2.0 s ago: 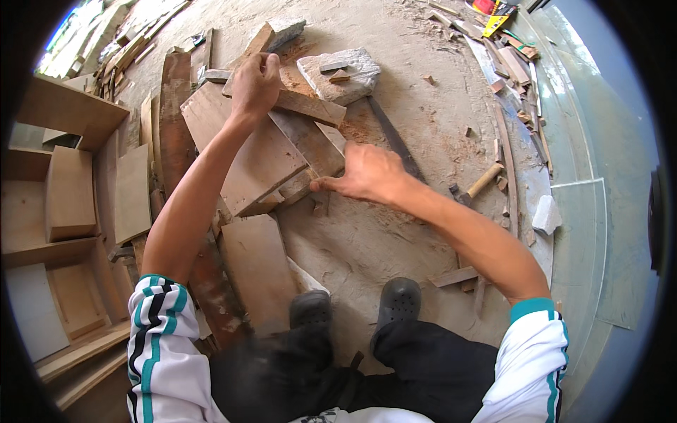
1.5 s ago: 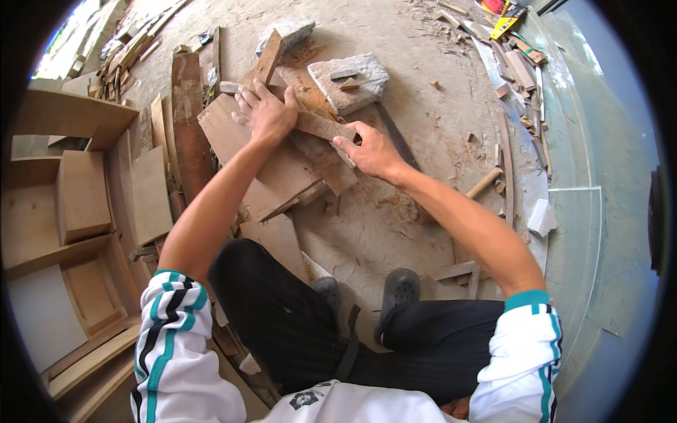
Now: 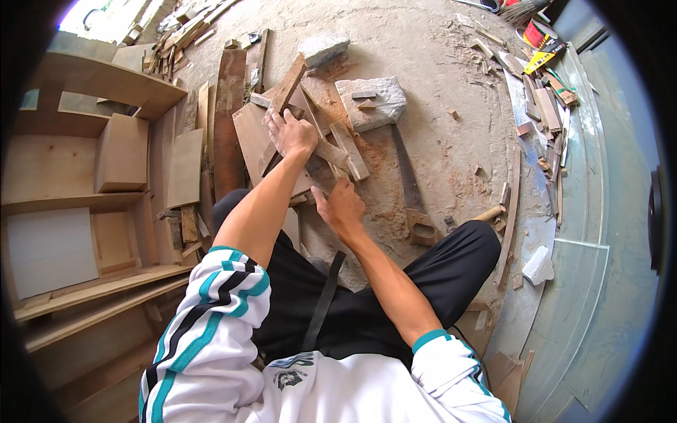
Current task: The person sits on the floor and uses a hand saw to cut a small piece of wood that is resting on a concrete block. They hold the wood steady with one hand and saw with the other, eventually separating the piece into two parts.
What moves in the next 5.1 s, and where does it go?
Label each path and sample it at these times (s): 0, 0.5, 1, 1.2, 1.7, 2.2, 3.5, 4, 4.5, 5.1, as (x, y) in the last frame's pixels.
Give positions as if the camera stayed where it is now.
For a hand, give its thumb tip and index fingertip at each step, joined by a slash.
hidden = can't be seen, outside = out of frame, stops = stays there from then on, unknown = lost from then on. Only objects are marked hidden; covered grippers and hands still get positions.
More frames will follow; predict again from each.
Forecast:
hand saw with wooden handle: (410, 190) (410, 190) (410, 190) (410, 190) (410, 190) (415, 194) (355, 182) (342, 195) (346, 201) (344, 204)
left hand: (300, 121)/(283, 109) (300, 121)/(283, 110) (307, 112)/(287, 108) (312, 109)/(286, 106) (326, 112)/(316, 106) (313, 113)/(296, 102) (310, 116)/(280, 116) (310, 128)/(280, 120) (315, 125)/(298, 113) (324, 142)/(314, 127)
right hand: (315, 190)/(341, 186) (310, 191)/(337, 190) (324, 176)/(356, 170) (334, 157)/(355, 145) (339, 159)/(350, 150) (402, 234)/(422, 224) (367, 235)/(369, 246) (356, 248)/(361, 258) (360, 250)/(367, 259) (357, 252)/(364, 263)

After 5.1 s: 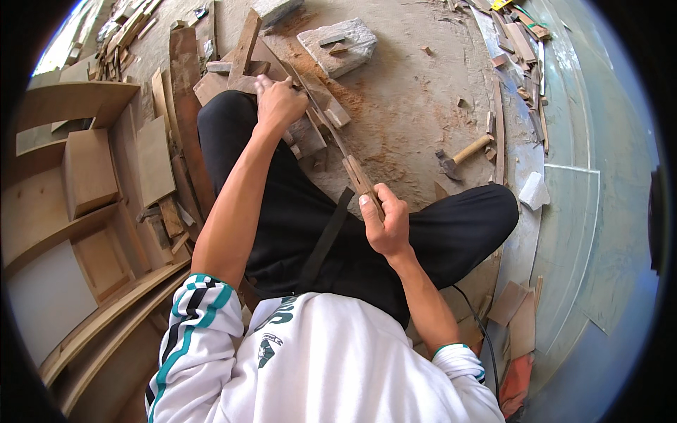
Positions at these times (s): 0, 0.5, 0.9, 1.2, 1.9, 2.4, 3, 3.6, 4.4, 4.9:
hand saw with wooden handle: (341, 146) (340, 142) (346, 140) (346, 142) (351, 152) (348, 144) (346, 132) (341, 119) (337, 122) (343, 137)
left hand: (298, 91)/(284, 79) (276, 73)/(243, 75) (273, 81)/(242, 78) (278, 75)/(244, 75) (272, 81)/(243, 83) (271, 80)/(242, 82) (268, 81)/(240, 84) (266, 83)/(239, 84) unknown
right hand: (365, 195)/(373, 207) (365, 199)/(374, 209) (378, 197)/(388, 209) (377, 193)/(386, 206) (378, 202)/(389, 214) (376, 196)/(388, 208) (370, 186)/(381, 198) (359, 168)/(373, 187) (360, 173)/(369, 187) (367, 182)/(375, 195)

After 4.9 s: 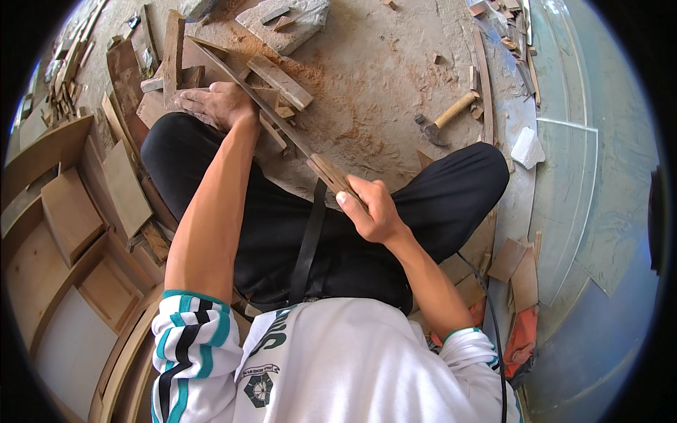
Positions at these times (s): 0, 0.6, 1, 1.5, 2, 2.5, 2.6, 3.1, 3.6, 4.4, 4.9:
hand saw with wooden handle: (300, 145) (289, 124) (289, 111) (301, 127) (283, 116) (306, 139) (305, 139) (279, 112) (276, 114) (314, 175) (322, 170)
L-shaped wooden piece: (204, 102) (206, 97) (210, 97) (212, 96) (213, 96) (212, 100) (211, 99) (213, 84) (216, 92) stops
left hand: (213, 85)/(186, 93) (213, 84)/(183, 91) (218, 79)/(190, 87) (217, 78)/(188, 87) (215, 81)/(189, 89) (217, 83)/(188, 91) (218, 82)/(189, 90) (194, 67)/(168, 82) (196, 75)/(173, 85) stops
right hand: (337, 189)/(350, 198) (332, 173)/(341, 180) (337, 149)/(344, 168) (346, 173)/(354, 190) (328, 163)/(336, 181) (348, 180)/(352, 203) (348, 182)/(351, 203) (331, 154)/(341, 176) (318, 158)/(329, 183) (347, 218)/(353, 237) (355, 220)/(354, 232)

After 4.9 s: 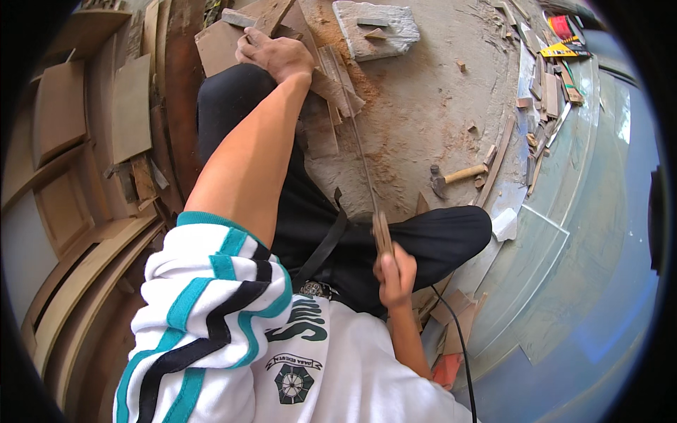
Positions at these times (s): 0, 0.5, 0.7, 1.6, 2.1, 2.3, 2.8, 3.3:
hand saw with wooden handle: (371, 190) (366, 172) (357, 120) (355, 109) (356, 108) (355, 106) (356, 115) (357, 107)
left hand: (278, 39)/(251, 29) (284, 37)/(260, 25) (284, 36)/(257, 25) (320, 37)/(312, 39) (317, 38)/(315, 51) (313, 39)/(312, 51) (318, 46)/(315, 56) (320, 44)/(316, 55)
right hand: (387, 243)/(375, 250) (381, 226)/(373, 237) (375, 170)/(372, 192) (375, 162)/(370, 184) (375, 164)/(372, 187) (377, 157)/(372, 180) (376, 172)/(372, 193) (373, 161)/(370, 186)

